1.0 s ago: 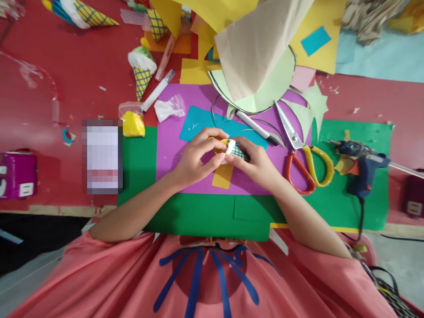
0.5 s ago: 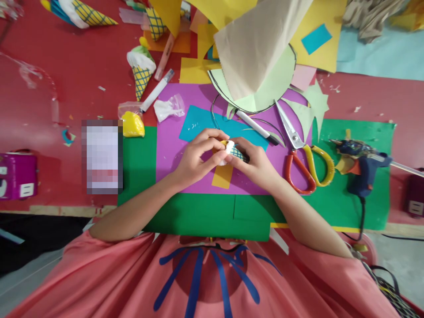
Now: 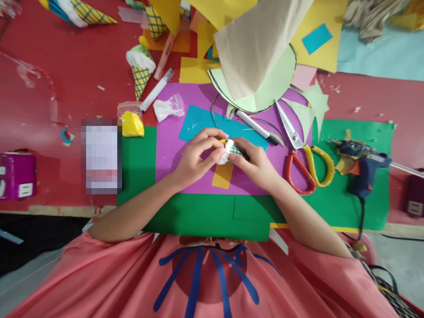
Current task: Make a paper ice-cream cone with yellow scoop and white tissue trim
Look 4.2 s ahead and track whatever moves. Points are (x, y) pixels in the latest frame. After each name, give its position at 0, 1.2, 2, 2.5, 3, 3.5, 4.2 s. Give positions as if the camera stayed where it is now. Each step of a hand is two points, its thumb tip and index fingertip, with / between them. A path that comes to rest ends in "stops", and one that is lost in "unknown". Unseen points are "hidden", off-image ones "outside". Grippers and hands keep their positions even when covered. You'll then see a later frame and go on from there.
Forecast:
left hand: (223, 149)/(222, 155) (225, 150)/(224, 154) (220, 143)/(219, 145) (217, 143)/(216, 137) (222, 148)/(221, 150) (225, 151)/(224, 153) (222, 146)/(222, 148)
right hand: (226, 154)/(222, 145) (224, 155)/(227, 135) (230, 152)/(229, 130) (230, 154)/(229, 132) (227, 155)/(229, 135) (224, 154)/(229, 138) (232, 154)/(230, 132)

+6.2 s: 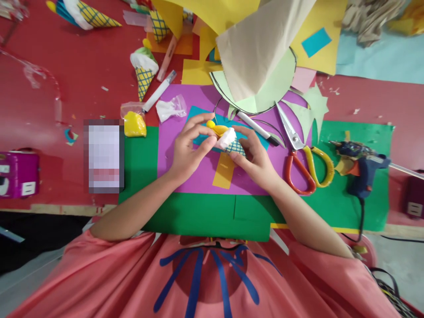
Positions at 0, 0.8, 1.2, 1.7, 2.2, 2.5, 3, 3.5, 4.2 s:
blue paper ice-cream cone with yellow scoop and white trim: (228, 141) (226, 146) (227, 150) (227, 143) (227, 144) (218, 139) (207, 144) (227, 145) (228, 145)
left hand: (216, 137)/(214, 140) (220, 144)/(214, 145) (218, 148)/(214, 140) (221, 147)/(215, 143) (219, 148)/(216, 145) (222, 151)/(215, 131) (203, 133)/(210, 125) (224, 153)/(224, 140) (225, 149)/(217, 137)
right hand: (229, 153)/(229, 130) (230, 151)/(227, 129) (226, 160)/(224, 136) (224, 159)/(230, 130) (234, 144)/(229, 133) (232, 147)/(235, 129) (231, 148)/(229, 156) (220, 159)/(234, 130) (228, 154)/(230, 134)

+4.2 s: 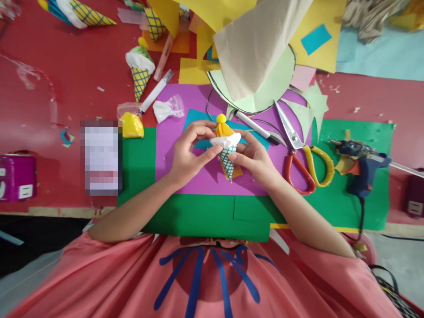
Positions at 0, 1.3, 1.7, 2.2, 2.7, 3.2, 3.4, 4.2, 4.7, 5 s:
left hand: (223, 150)/(215, 138) (219, 145)/(212, 142) (216, 147)/(210, 136) (219, 148)/(213, 141) (222, 154)/(210, 118) (225, 158)/(219, 119) (227, 163)/(223, 123) (213, 142)/(222, 128) (226, 149)/(226, 133) (219, 137)/(226, 129)
right hand: (227, 155)/(229, 135) (221, 161)/(229, 129) (230, 152)/(225, 135) (221, 163)/(228, 131) (222, 161)/(229, 128) (233, 149)/(232, 133) (230, 152)/(228, 136) (225, 157)/(231, 130) (228, 154)/(233, 132) (228, 158)/(236, 129)

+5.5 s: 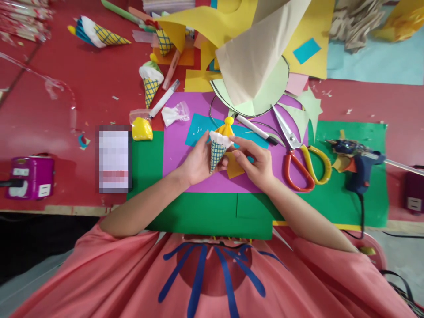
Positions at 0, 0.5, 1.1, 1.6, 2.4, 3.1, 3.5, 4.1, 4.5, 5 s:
blue paper ice-cream cone with yellow scoop and white trim: (220, 143) (223, 144) (224, 140) (227, 140) (233, 135) (233, 131) (235, 132) (236, 132) (237, 131) (234, 137)
left hand: (212, 127)/(233, 139) (221, 130)/(230, 141) (232, 153)/(224, 121) (222, 152)/(221, 132) (223, 145)/(220, 132) (218, 142)/(218, 131) (219, 145)/(220, 135) (221, 147)/(220, 133) (219, 143)/(219, 134) (227, 149)/(225, 136)
right hand: (234, 151)/(227, 140) (233, 151)/(231, 138) (247, 142)/(245, 149) (251, 135)/(249, 126) (252, 133)/(249, 129) (261, 127)/(251, 120) (261, 126)/(255, 123) (255, 130)/(252, 129) (256, 129)/(253, 125) (252, 132)/(252, 132)

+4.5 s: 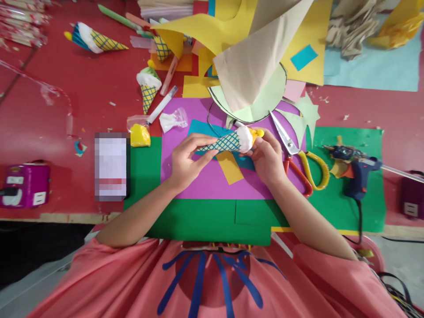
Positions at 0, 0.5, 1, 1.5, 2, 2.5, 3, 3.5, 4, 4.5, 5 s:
blue paper ice-cream cone with yellow scoop and white trim: (235, 140) (232, 145) (220, 129) (118, 75) (120, 79) (123, 83) stops
pale green paper circle with black outline: (251, 97) (251, 97) (251, 97) (251, 97) (251, 97) (256, 95) (221, 155) (217, 153) (218, 156) (209, 147) (223, 132)
large beige paper sheet: (252, 59) (252, 59) (252, 59) (252, 59) (252, 59) (252, 59) (252, 59) (271, 46) (266, 40) (261, 55) (261, 55)
left hand: (217, 151)/(217, 142) (225, 156)/(223, 143) (213, 142)/(207, 130) (127, 85)/(113, 85) (163, 79)/(149, 62) (226, 92)/(236, 91) (188, 129)/(182, 134) (188, 143)/(192, 131) (189, 144)/(195, 132) (177, 135)/(170, 126) (181, 136)/(165, 122)
right hand: (254, 137)/(251, 132) (250, 140)/(251, 139) (263, 134)/(253, 131) (248, 140)/(245, 145) (248, 143)/(248, 153) (248, 139)/(246, 150) (273, 125)/(260, 130) (258, 81)/(254, 78) (247, 61)/(245, 59) (273, 141)/(260, 145) (276, 137)/(246, 130)

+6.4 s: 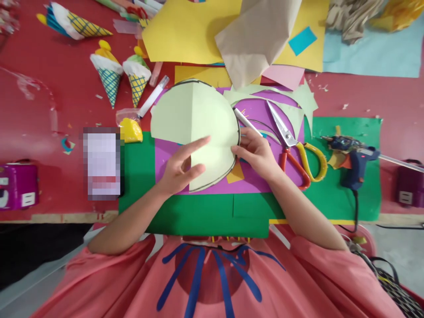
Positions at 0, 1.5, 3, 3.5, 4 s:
pale green paper circle with black outline: (197, 133) (187, 132) (195, 141) (196, 141) (204, 149)
scissors with red and yellow handles: (291, 144) (327, 175) (278, 174) (279, 175) (271, 177)
left hand: (205, 166)/(209, 142) (200, 156)/(199, 130) (202, 164)/(208, 137) (204, 164)/(206, 133) (212, 172)/(215, 140)
right hand: (233, 146)/(230, 136) (305, 187)/(311, 171) (270, 187)/(267, 169) (273, 191)/(270, 172) (265, 195)/(263, 175)

